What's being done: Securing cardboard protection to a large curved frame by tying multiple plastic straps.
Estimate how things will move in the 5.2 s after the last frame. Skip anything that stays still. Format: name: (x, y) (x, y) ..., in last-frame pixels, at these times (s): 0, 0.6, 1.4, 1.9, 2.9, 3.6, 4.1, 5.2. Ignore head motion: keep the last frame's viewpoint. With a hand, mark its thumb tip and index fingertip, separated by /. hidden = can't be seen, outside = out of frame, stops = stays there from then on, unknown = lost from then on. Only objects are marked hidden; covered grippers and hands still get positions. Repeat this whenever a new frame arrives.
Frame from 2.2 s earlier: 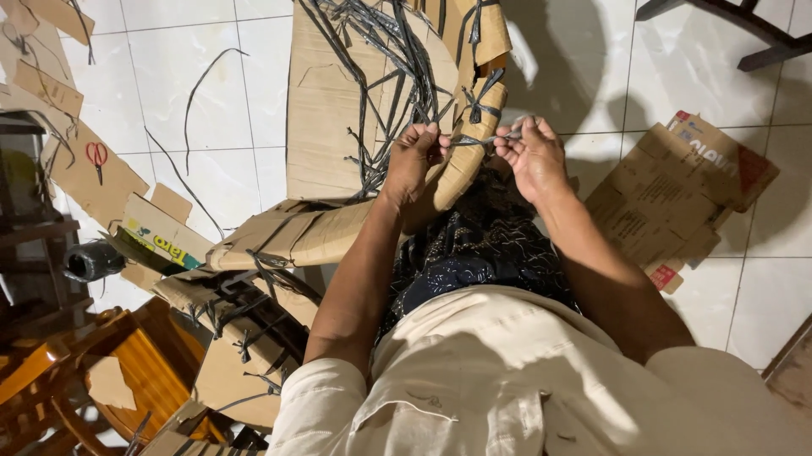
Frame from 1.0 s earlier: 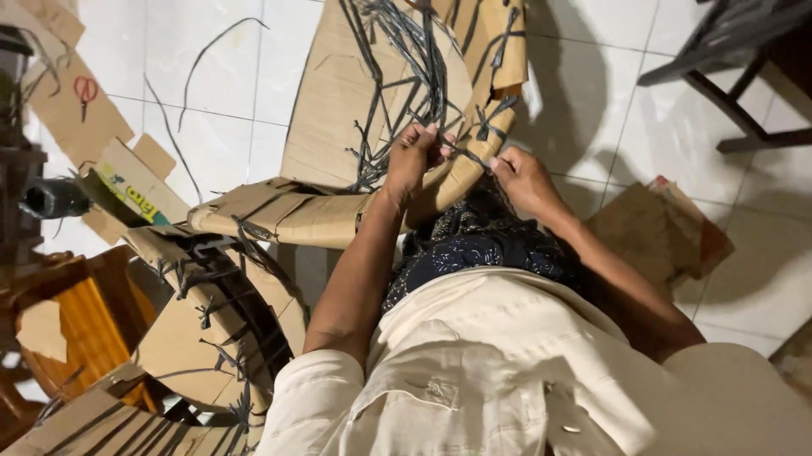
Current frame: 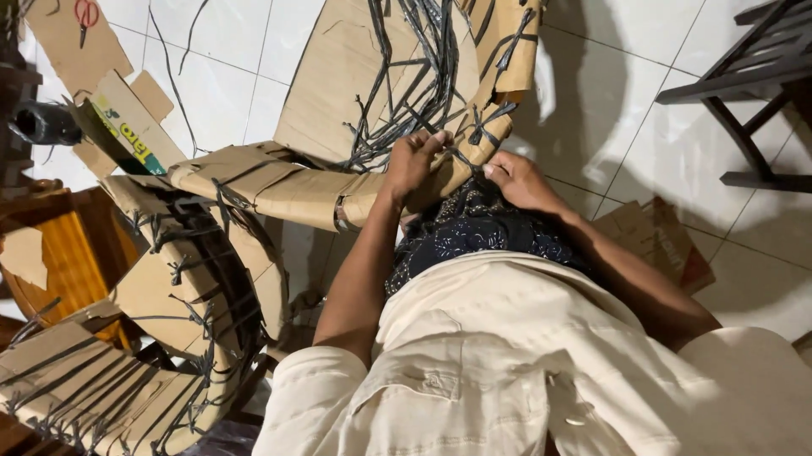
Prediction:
dark grey plastic strap: (459, 155) (468, 159) (469, 143) (469, 138) (470, 134) (466, 138) (455, 133) (467, 137)
left hand: (449, 135)/(455, 145) (449, 128)/(456, 135) (467, 141)/(471, 142) (476, 151)/(475, 154) (470, 151)/(469, 156) (459, 144)/(462, 138) (440, 143)/(445, 149) (455, 144)/(451, 141)
right hand: (487, 173)/(489, 175) (488, 171)/(488, 174) (477, 143)/(477, 141) (475, 134)/(476, 134) (476, 113)/(479, 121) (471, 129)/(475, 131) (467, 115)/(473, 130) (484, 122)/(482, 115)

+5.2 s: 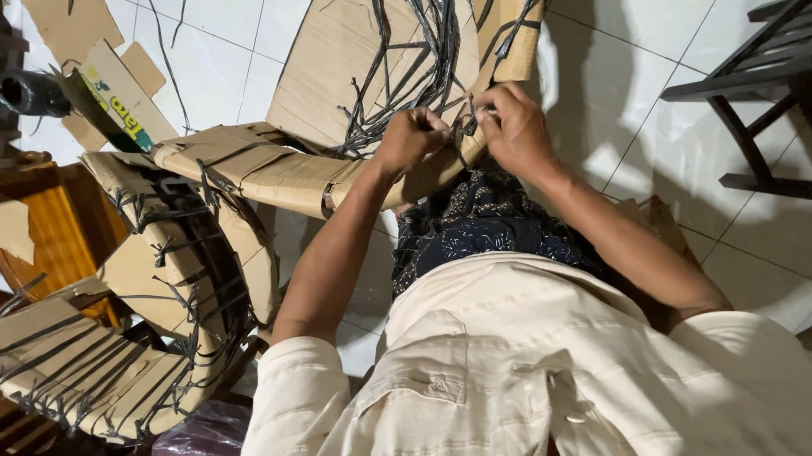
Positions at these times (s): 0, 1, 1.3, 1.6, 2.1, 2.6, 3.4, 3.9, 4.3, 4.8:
dark grey plastic strap: (461, 130) (453, 140) (455, 141) (454, 144) (455, 143) (458, 143) (455, 146) (450, 144) (446, 143) (457, 147)
left hand: (448, 136)/(444, 133) (451, 143)/(442, 123) (452, 142)/(446, 122) (452, 143)/(446, 123) (455, 142)/(449, 123) (458, 142)/(449, 122) (439, 135)/(432, 117) (440, 147)/(436, 121) (443, 149)/(440, 125) (448, 149)/(448, 128)
right hand: (479, 115)/(477, 107) (462, 147)/(469, 145) (464, 150)/(466, 143) (462, 154)/(466, 148) (464, 152)/(468, 141) (469, 153)/(471, 153) (475, 161)/(484, 165) (461, 140)/(460, 136) (455, 135)/(459, 140) (474, 125)/(477, 126)

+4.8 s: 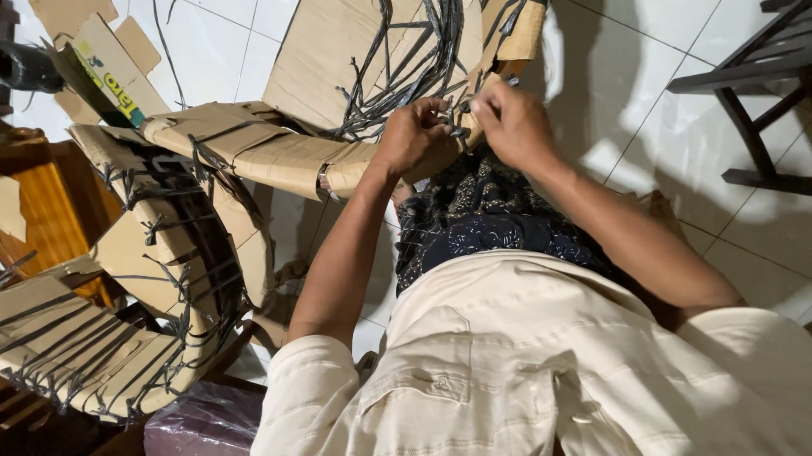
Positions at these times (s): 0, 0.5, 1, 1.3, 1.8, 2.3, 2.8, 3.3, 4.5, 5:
left hand: (448, 129)/(448, 108) (449, 128)/(448, 99) (439, 141)/(431, 111) (447, 157)/(442, 129) (429, 125)/(427, 143) (450, 119)/(453, 134) (441, 109)/(446, 119) (440, 136)/(439, 129) (427, 103)/(425, 116) (429, 133)/(411, 152)
right hand: (475, 104)/(479, 106) (474, 134)/(463, 113) (449, 111)/(448, 121) (475, 80)/(478, 87) (507, 109)/(506, 116) (461, 102)/(466, 111) (462, 142)/(459, 114) (471, 136)/(471, 136) (484, 161)/(482, 168) (490, 156)/(487, 163)

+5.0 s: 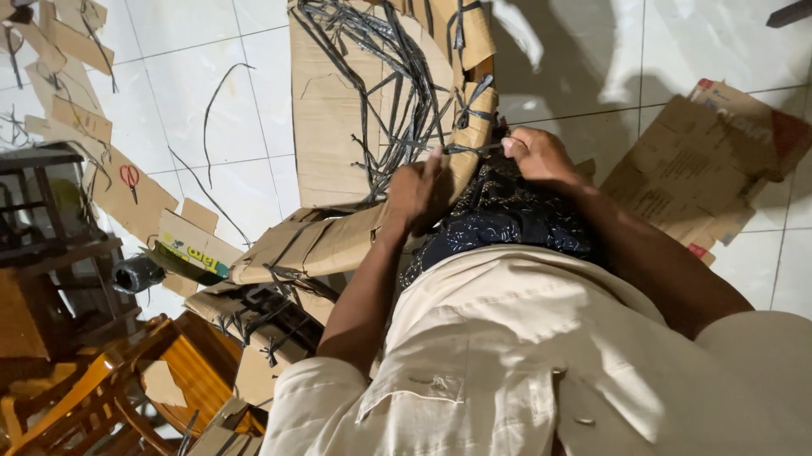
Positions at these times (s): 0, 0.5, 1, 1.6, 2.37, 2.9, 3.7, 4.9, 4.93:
dark grey plastic strap: (467, 149) (483, 153) (483, 152) (468, 134) (465, 144) (460, 141) (456, 144) (446, 129) (444, 127)
left hand: (442, 160)/(436, 183) (453, 127)/(465, 144) (466, 133)/(460, 129) (470, 143)/(476, 148) (460, 146)/(451, 139) (457, 145)/(453, 137) (451, 138)/(448, 134) (455, 141)/(459, 148) (451, 138)/(455, 147)
right hand: (506, 147)/(507, 154) (507, 154)/(508, 159) (511, 147)/(514, 150) (471, 124)/(471, 118) (483, 159)/(481, 159) (474, 157)/(476, 159) (473, 153)/(477, 163) (455, 112)/(448, 126) (455, 107)/(445, 120)

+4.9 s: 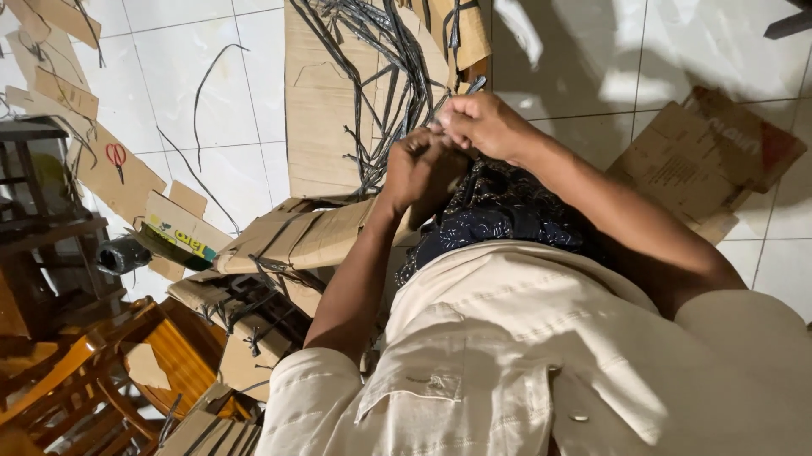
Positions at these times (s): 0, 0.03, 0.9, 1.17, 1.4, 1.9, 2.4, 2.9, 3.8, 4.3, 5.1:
dark grey plastic strap: (440, 132) (438, 130) (475, 135) (461, 149) (459, 150) (465, 149) (464, 148) (467, 148) (459, 139) (447, 142) (451, 143)
left hand: (448, 144)/(452, 151) (445, 141)/(448, 150) (444, 160)/(439, 154) (439, 155)/(431, 156) (421, 158)/(426, 159) (444, 132)/(453, 138) (429, 159)/(436, 157) (435, 175)/(428, 171) (455, 161)/(460, 145) (451, 146)/(451, 153) (453, 150)/(442, 139)
right hand: (449, 117)/(441, 129) (450, 111)/(439, 123) (499, 117)/(494, 132) (497, 130)/(494, 148) (501, 131)/(497, 152) (501, 130)/(495, 148) (501, 125)/(496, 144) (501, 124)/(495, 144) (468, 135)/(468, 152) (461, 151)/(455, 142) (463, 160)/(465, 161)

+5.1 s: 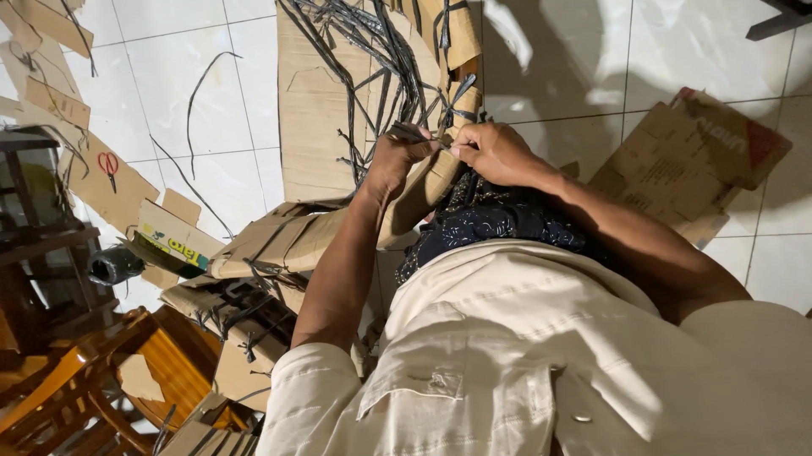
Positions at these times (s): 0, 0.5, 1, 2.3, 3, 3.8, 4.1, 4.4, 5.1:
left hand: (443, 146)/(431, 136) (438, 136)/(442, 126) (435, 138)/(433, 134) (427, 156)/(426, 158) (408, 208)/(407, 199) (439, 151)/(443, 144) (432, 153)/(437, 149) (439, 157)/(440, 150) (437, 161)/(432, 160)
right hand: (453, 156)/(455, 158) (456, 157)/(459, 160) (453, 135)/(437, 127) (467, 153)/(466, 144) (462, 142)/(451, 128) (450, 148)/(452, 138) (453, 143)/(449, 138) stops

